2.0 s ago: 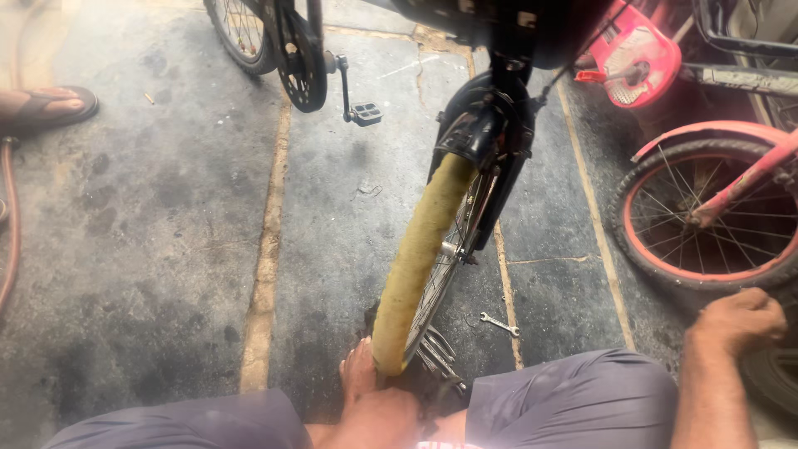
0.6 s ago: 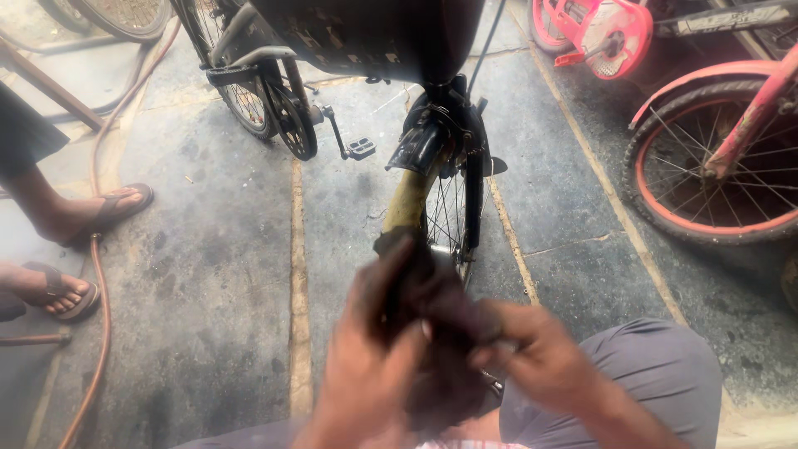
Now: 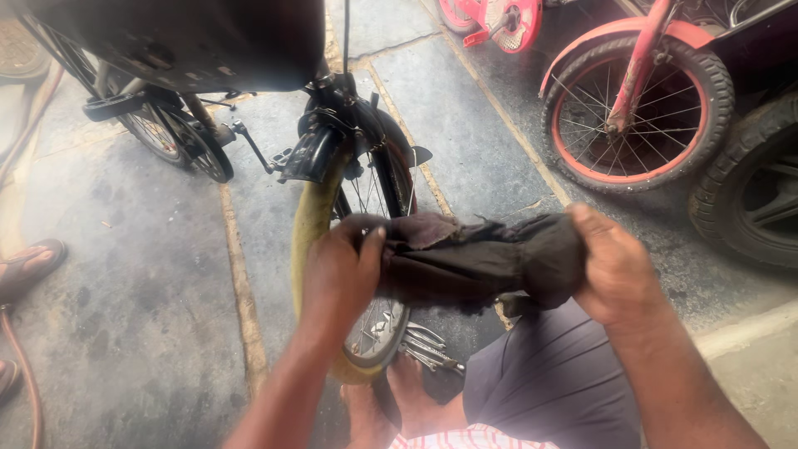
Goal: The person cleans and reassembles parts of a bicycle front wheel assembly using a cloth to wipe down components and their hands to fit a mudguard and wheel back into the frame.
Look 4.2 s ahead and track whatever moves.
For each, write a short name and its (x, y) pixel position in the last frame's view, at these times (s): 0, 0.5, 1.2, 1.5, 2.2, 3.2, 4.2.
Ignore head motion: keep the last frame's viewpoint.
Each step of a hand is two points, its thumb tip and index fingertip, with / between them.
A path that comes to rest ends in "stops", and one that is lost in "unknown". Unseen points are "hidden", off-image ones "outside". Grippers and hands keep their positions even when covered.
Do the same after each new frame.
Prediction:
dark cleaning cloth: (474, 259) (475, 298) (484, 277) (500, 268) (467, 300) (443, 361) (420, 239)
bicycle front wheel with multicoloured tyre and black fork: (354, 249) (354, 249) (354, 249) (354, 249) (354, 249) (380, 249) (426, 232)
left hand: (376, 229)/(381, 228) (408, 232)/(387, 211) (412, 264)/(419, 248) (434, 255)/(431, 233) (463, 260)/(458, 249) (391, 297)/(376, 280) (354, 176)/(350, 175)
right hand: (589, 200)/(555, 211) (518, 255)/(480, 257) (548, 264)/(548, 247) (551, 264)/(557, 250) (473, 300)/(479, 287) (410, 304)/(422, 284) (430, 255)/(431, 255)

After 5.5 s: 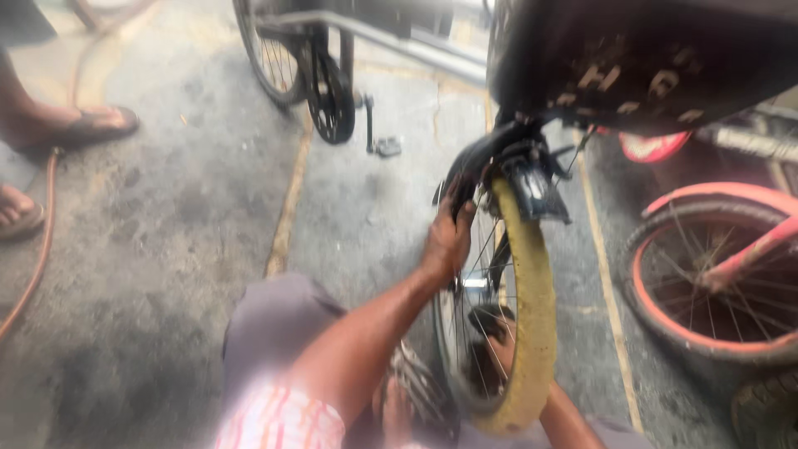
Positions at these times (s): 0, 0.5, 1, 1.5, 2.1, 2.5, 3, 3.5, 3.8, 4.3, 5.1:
dark cleaning cloth: (489, 331) (499, 380) (485, 301) (482, 311) (484, 325) (482, 348) (579, 326) (487, 315) (477, 308) (483, 303) (473, 314)
bicycle front wheel with multicoloured tyre and black fork: (496, 289) (496, 295) (500, 296) (495, 302) (497, 309) (495, 303) (495, 306) (494, 309) (496, 301) (498, 293) (495, 302)
left hand: (471, 201)/(455, 194) (473, 203)/(457, 185) (472, 209)/(455, 201) (470, 213)/(457, 209) (475, 207)/(455, 187) (474, 209)/(454, 196) (471, 211)/(459, 214) (467, 211)/(458, 209) (470, 208)/(458, 210) (475, 211)/(459, 214) (474, 209)/(461, 207)
right hand: (489, 335)/(499, 315) (529, 359)/(529, 351) (477, 327)/(476, 313) (474, 329)/(473, 321) (479, 327)/(478, 333) (477, 362)/(480, 355) (583, 306)/(578, 290) (481, 339)/(479, 310) (481, 331)/(473, 307) (484, 330)/(490, 325) (478, 331)/(472, 318)

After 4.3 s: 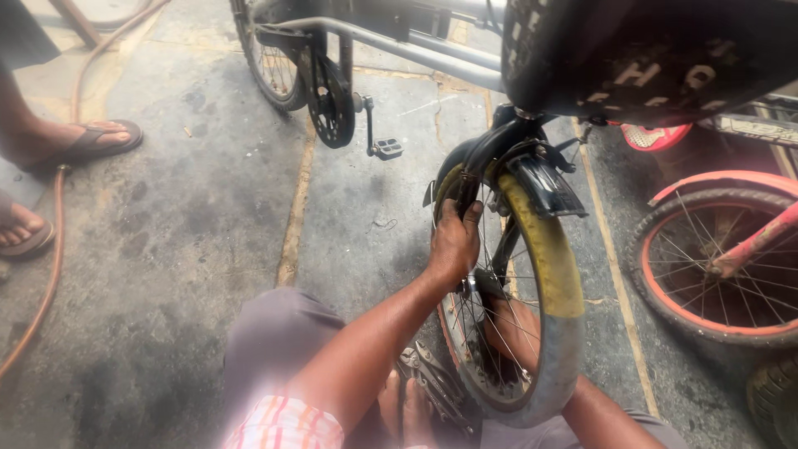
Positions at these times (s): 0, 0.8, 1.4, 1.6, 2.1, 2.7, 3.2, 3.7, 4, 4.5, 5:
dark cleaning cloth: (490, 297) (481, 309) (489, 311) (492, 302) (523, 331) (515, 334) (488, 308) (489, 297) (489, 294) (486, 309) (484, 307)
right hand: (493, 324)/(498, 319) (487, 325)/(480, 313) (494, 323)/(489, 306) (490, 337)/(498, 326) (544, 298)/(539, 304) (516, 334)/(522, 333) (500, 328)/(496, 320) (496, 331)/(495, 324) (496, 335)/(498, 328) (496, 330)/(490, 318) (491, 330)/(489, 321)

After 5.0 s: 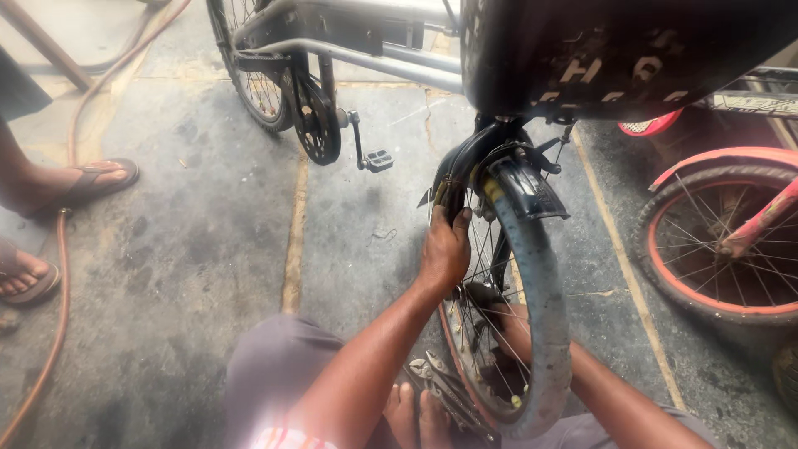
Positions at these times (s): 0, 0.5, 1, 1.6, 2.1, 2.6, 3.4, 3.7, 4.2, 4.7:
dark cleaning cloth: (485, 303) (504, 357) (509, 333) (482, 297) (487, 303) (482, 289) (479, 301) (489, 296) (491, 301) (502, 329)
right hand: (494, 326)/(492, 316) (515, 351)/(501, 346) (503, 344)/(506, 320) (490, 330)/(490, 323) (492, 324)/(489, 316) (492, 315)/(482, 307) (492, 341)/(491, 317) (493, 338)/(494, 320) (487, 320)/(487, 308) (498, 330)/(502, 313)

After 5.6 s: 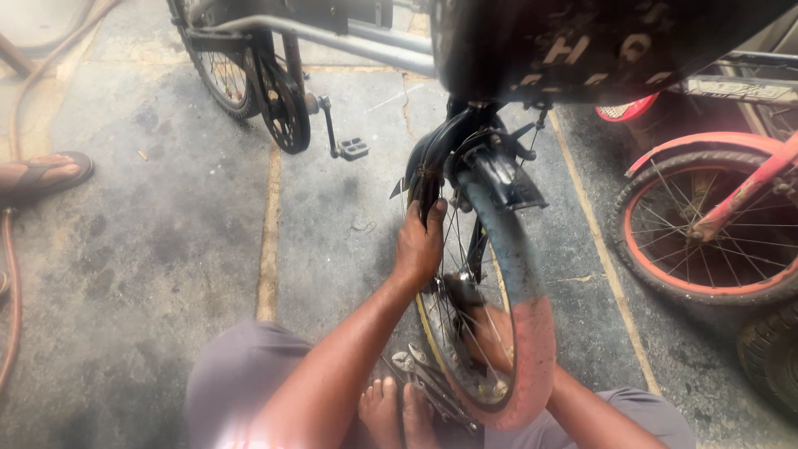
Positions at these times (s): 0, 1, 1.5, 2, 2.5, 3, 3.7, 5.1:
dark cleaning cloth: (464, 303) (475, 310) (486, 329) (495, 337) (460, 296) (462, 299) (460, 295) (480, 325)
left hand: (438, 208)/(422, 214) (449, 203)/(420, 202) (445, 203)/(427, 208) (441, 208)/(432, 221) (438, 205)/(418, 207) (436, 202)/(417, 205) (441, 195)/(417, 197) (443, 204)/(430, 208)
right hand: (469, 337)/(473, 322) (465, 331)/(467, 317) (484, 324)/(481, 316) (492, 360)/(492, 333) (463, 330)/(467, 305) (466, 339)/(469, 316) (466, 327)/(468, 308) (480, 310)/(478, 298)

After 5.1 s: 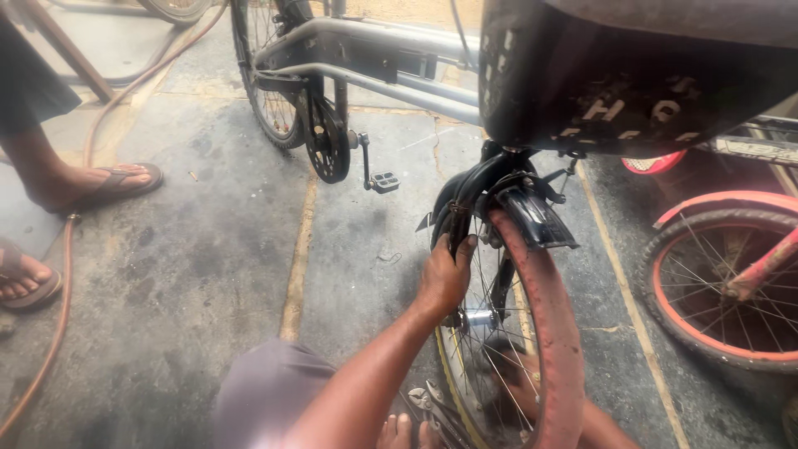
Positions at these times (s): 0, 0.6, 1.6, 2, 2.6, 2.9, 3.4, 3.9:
dark cleaning cloth: (501, 358) (507, 316) (513, 289) (509, 293) (528, 300) (514, 320) (605, 425) (594, 391)
bicycle front wheel with multicoloured tyre and black fork: (506, 324) (503, 321) (502, 311) (500, 309) (507, 314) (504, 323) (507, 313) (510, 323)
right hand: (502, 343)/(501, 331) (504, 281)/(510, 233) (512, 272)/(514, 244) (514, 294)/(517, 290) (518, 297)/(506, 276) (511, 302)/(512, 263) (576, 388)/(579, 383) (584, 423)/(590, 401)

